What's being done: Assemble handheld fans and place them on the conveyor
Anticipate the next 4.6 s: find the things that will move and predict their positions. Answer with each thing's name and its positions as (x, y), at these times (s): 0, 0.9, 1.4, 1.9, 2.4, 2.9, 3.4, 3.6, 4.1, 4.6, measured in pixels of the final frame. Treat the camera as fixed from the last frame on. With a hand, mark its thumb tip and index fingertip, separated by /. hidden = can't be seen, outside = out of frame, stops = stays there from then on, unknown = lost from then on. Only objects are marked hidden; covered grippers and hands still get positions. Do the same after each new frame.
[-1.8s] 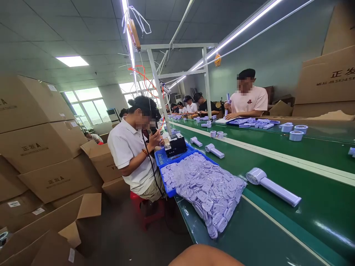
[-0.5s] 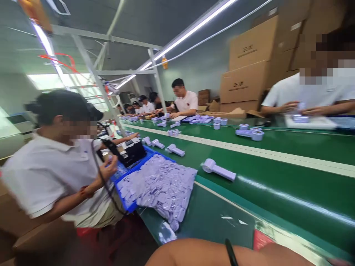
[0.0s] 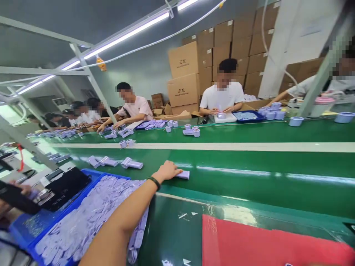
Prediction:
lavender handheld fan: (177, 174) (240, 248) (240, 251) outside (243, 265) (242, 251) (243, 250) (242, 247) outside outside
lavender fan cover with black oval: hidden (268, 265) (249, 255) outside outside (251, 255) (250, 253) (250, 251) outside outside
left hand: (183, 172)/(180, 171) outside/(249, 243) outside/(252, 255) outside outside outside/(248, 248) (256, 265)/(252, 249) (256, 264)/(253, 250) outside outside

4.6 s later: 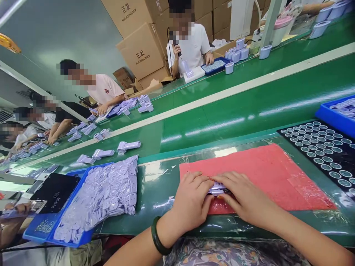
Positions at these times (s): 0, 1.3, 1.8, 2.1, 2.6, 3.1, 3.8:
lavender handheld fan: (214, 188) (191, 132) (188, 118) stops
lavender handheld fan: (129, 146) (129, 146) (132, 143) (134, 141) (185, 155) (212, 179) (212, 183)
lavender fan cover with black oval: hidden hidden hidden hidden (253, 176) (231, 173) (214, 186)
left hand: (211, 193)/(216, 183) (184, 129)/(190, 129) unknown
right hand: (222, 190)/(212, 182) (322, 160)/(302, 153) outside unknown

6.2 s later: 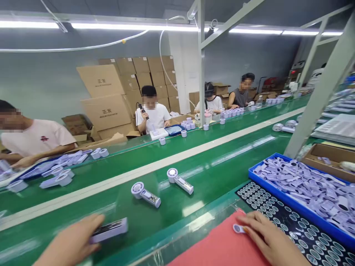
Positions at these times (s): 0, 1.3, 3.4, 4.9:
lavender handheld fan: (101, 233) outside (172, 175) (172, 175)
lavender handheld fan: outside outside (123, 249) outside
lavender fan cover with black oval: (240, 229) outside hidden hidden
lavender fan cover with black oval: hidden hidden (271, 191) outside
left hand: (95, 244)/(105, 224) outside (113, 255)/(122, 249) outside
right hand: (244, 225)/(234, 223) outside (271, 193)/(265, 190) outside

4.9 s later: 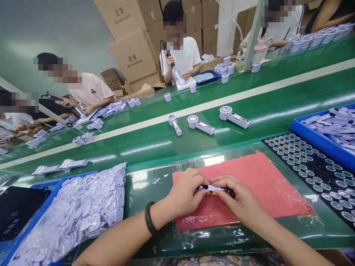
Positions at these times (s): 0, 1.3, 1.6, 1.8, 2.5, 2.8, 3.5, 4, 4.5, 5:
lavender handheld fan: (211, 190) (216, 198) (221, 191) (219, 192) (214, 190) (190, 163) (178, 129) stops
lavender handheld fan: (74, 164) (74, 164) (74, 164) (74, 164) (74, 164) (74, 164) hidden hidden (150, 141) (214, 187)
lavender fan cover with black oval: hidden hidden hidden hidden hidden hidden hidden hidden (246, 163) (248, 171)
left hand: (206, 190)/(210, 188) (200, 190)/(207, 188) (204, 184)/(212, 185) (210, 195)/(212, 189) (210, 196)/(217, 189) (182, 155)/(189, 154) unknown

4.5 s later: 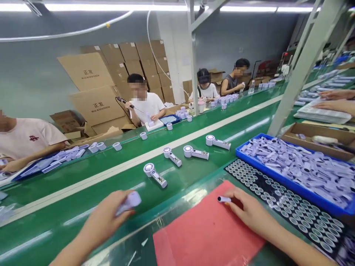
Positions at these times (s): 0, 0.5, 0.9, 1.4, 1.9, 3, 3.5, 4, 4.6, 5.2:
lavender handheld fan: (125, 203) (203, 241) (200, 242) (201, 236) (203, 255) (157, 181) stops
lavender handheld fan: outside outside outside outside outside outside outside (77, 212) (207, 229) (190, 251)
lavender fan cover with black oval: (225, 199) (229, 209) (205, 239) (205, 239) (206, 259) hidden hidden hidden hidden hidden
lavender fan cover with black oval: hidden hidden hidden hidden hidden hidden hidden hidden (227, 203) (197, 241)
left hand: (130, 210)/(132, 196) (197, 246)/(198, 229) (207, 248)/(207, 237) (203, 246)/(205, 238) (203, 263)/(208, 246) (24, 248)/(49, 228) outside (80, 223)/(85, 214) (199, 248)/(201, 221) (203, 253)/(197, 238)
right hand: (228, 200)/(224, 202) (237, 211)/(232, 211) (212, 242)/(212, 246) (202, 248)/(204, 232) (215, 251)/(205, 240) unknown

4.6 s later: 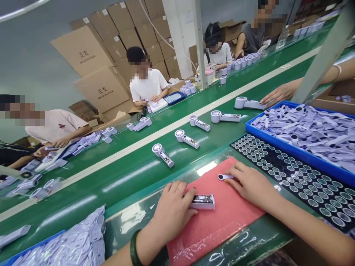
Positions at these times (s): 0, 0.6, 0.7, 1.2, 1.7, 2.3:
lavender handheld fan: (194, 201) (179, 215) (181, 214) (191, 220) (194, 224) (170, 188)
lavender fan cover with black oval: (225, 177) (189, 208) (190, 209) (194, 225) (194, 225) hidden
left hand: (195, 212)/(197, 192) (193, 217)/(191, 205) (189, 213)/(191, 208) (192, 226)/(194, 220) (192, 229)/(197, 215) (159, 187)/(168, 182)
right hand: (229, 177)/(226, 177) (196, 207)/(197, 211) (198, 207)/(197, 212) (199, 220)/(191, 205) (203, 223)/(194, 217) (243, 182)/(233, 173)

